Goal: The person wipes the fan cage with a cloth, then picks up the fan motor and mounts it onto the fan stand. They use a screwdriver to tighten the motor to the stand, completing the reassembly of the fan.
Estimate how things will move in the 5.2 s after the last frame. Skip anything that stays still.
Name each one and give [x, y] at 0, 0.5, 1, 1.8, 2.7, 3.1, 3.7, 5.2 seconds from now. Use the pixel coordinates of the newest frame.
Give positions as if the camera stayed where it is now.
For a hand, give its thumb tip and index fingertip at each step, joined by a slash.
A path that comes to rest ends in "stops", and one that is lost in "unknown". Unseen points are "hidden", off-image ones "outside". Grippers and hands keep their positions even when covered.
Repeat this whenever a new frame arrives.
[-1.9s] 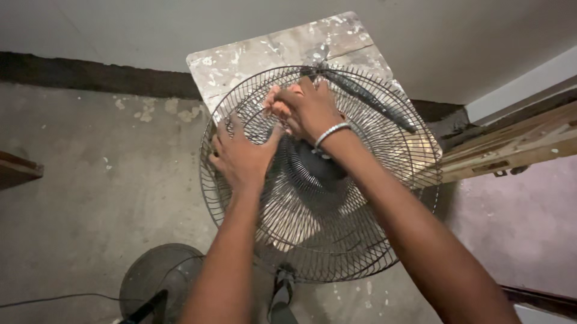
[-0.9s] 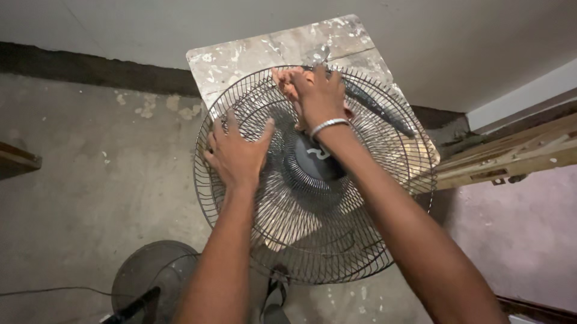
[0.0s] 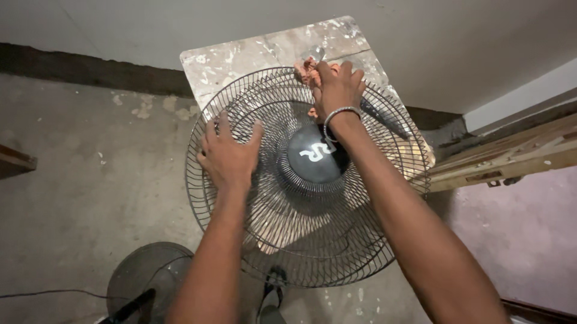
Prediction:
orange cloth: [316, 79] [329, 107] [347, 90] [366, 117] [376, 113] [375, 111] [364, 120] [376, 146]
left hand: [259, 127]/[222, 114] [255, 124]/[221, 113] [254, 126]/[222, 115] [249, 124]/[220, 114] [248, 125]/[221, 114] [249, 127]/[221, 115] [249, 126]/[221, 115] [245, 122]/[220, 111]
right hand: [316, 88]/[319, 70] [326, 131]/[328, 110] [345, 101]/[351, 83] [362, 143]/[367, 121] [373, 122]/[383, 98] [378, 127]/[376, 105] [369, 141]/[360, 120] [369, 171]/[373, 144]

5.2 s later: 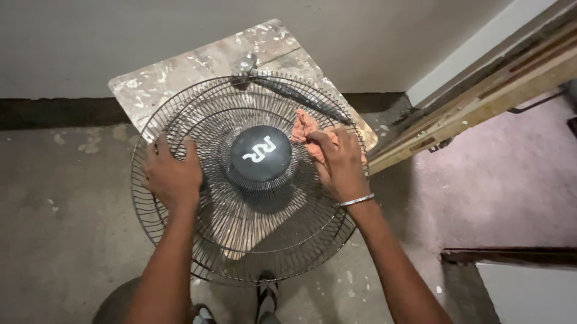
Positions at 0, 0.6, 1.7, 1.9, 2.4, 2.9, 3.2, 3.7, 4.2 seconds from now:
orange cloth: [316, 137] [327, 156] [303, 194] [282, 190] [273, 228] [245, 193] [216, 227] [258, 216] [353, 183]
left hand: [189, 141]/[161, 136] [188, 141]/[161, 136] [185, 140]/[156, 133] [186, 142]/[157, 133] [186, 142]/[159, 133] [182, 145]/[166, 130] [181, 148]/[166, 130] [183, 150]/[167, 135] [196, 145]/[190, 132]
right hand: [316, 162]/[311, 135] [329, 183]/[337, 155] [292, 222]/[297, 190] [266, 219]/[273, 183] [255, 263]/[258, 223] [221, 214]/[229, 179] [198, 248]/[188, 224] [274, 244]/[272, 219] [352, 195]/[368, 178]

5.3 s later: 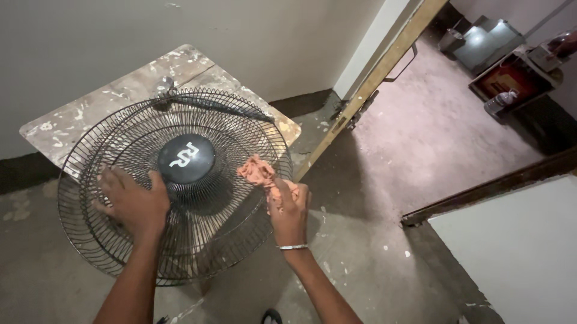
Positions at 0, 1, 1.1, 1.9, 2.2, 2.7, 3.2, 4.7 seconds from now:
orange cloth: [269, 178] [274, 162] [273, 163] [292, 159] [268, 138] [299, 136] [249, 139] [187, 165]
left hand: [154, 173]/[112, 167] [152, 173]/[113, 169] [151, 173]/[113, 169] [152, 175]/[114, 172] [155, 177]/[116, 174] [156, 178]/[119, 176] [155, 181]/[117, 177] [182, 182]/[155, 173]
right hand: [270, 197]/[277, 176] [274, 172]/[279, 156] [278, 166]/[284, 152] [303, 158]/[311, 148] [279, 142]/[286, 130] [306, 142]/[308, 136] [244, 154]/[240, 135] [194, 166]/[198, 136]

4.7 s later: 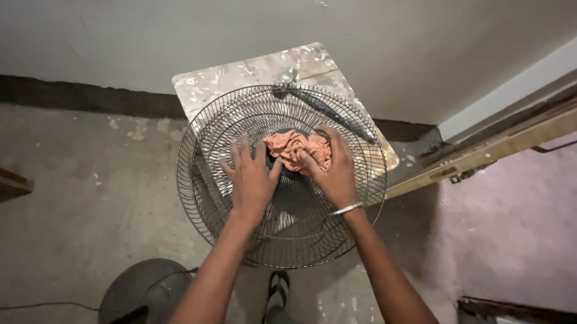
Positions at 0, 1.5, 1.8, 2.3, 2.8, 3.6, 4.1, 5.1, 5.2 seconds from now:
orange cloth: [298, 150] [124, 275] [74, 306] outside outside outside outside outside outside
left hand: [280, 161]/[260, 142] [64, 276]/[94, 252] [7, 308]/[44, 287] outside outside outside outside outside outside
right hand: [303, 154]/[319, 128] [165, 257]/[163, 224] [181, 274]/[171, 233] [204, 260]/[187, 225] outside outside outside outside outside

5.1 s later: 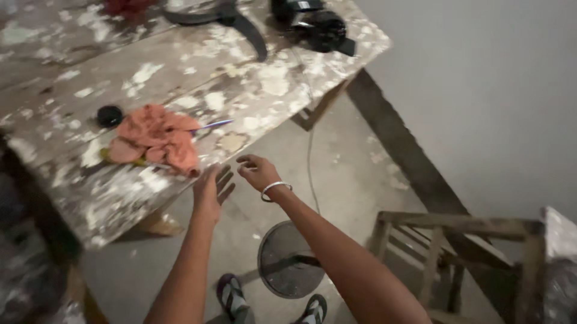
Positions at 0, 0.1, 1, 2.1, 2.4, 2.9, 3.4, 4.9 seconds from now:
fan motor with shaft and round front plate: [323, 30] [323, 30] [323, 30] [323, 30] [323, 30] [323, 30] [323, 30] [341, 37]
black motor cover with white sticker: [294, 8] [294, 8] [294, 8] [294, 8] [294, 8] [294, 8] [294, 8] [312, 14]
left hand: [215, 168]/[219, 165] [244, 173]/[247, 172] [361, 256]/[359, 251] [298, 177]/[297, 171] [289, 143]/[288, 134] [302, 124]/[299, 115] [316, 92]/[314, 83] [306, 43]/[300, 2]
right hand: [240, 169]/[239, 160] [263, 176]/[262, 166] [371, 266]/[372, 258] [300, 180]/[304, 171] [296, 155]/[303, 143] [307, 129]/[310, 120] [324, 91]/[328, 85] [335, 72]/[333, 86]

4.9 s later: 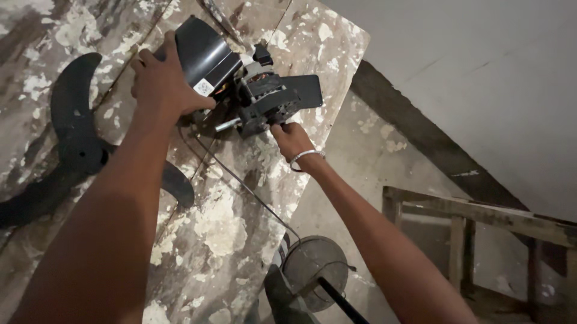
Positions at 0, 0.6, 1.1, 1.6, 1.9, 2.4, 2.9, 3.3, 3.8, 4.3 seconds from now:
fan motor with shaft and round front plate: [265, 101] [268, 108] [276, 129] [279, 142] [281, 151] [279, 158] [274, 158] [273, 157] [276, 158] [290, 169]
black motor cover with white sticker: [198, 61] [201, 70] [206, 82] [206, 97] [221, 111] [229, 125] [223, 123] [216, 122] [220, 121] [239, 132]
left hand: [211, 105]/[166, 32] [209, 116]/[180, 42] [202, 128]/[193, 53] [191, 140]/[198, 67] [193, 149]/[224, 84] [193, 157]/[238, 104] [224, 115]/[197, 62] [211, 109]/[185, 84] [212, 98]/[196, 82] [237, 115]/[212, 93]
right hand: [274, 126]/[279, 145] [269, 136]/[283, 155] [280, 153]/[293, 171] [287, 168]/[304, 181] [289, 175]/[308, 186] [286, 181]/[305, 188] [282, 180]/[300, 189] [286, 179]/[298, 156] [281, 179]/[294, 176] [294, 183]/[298, 182]

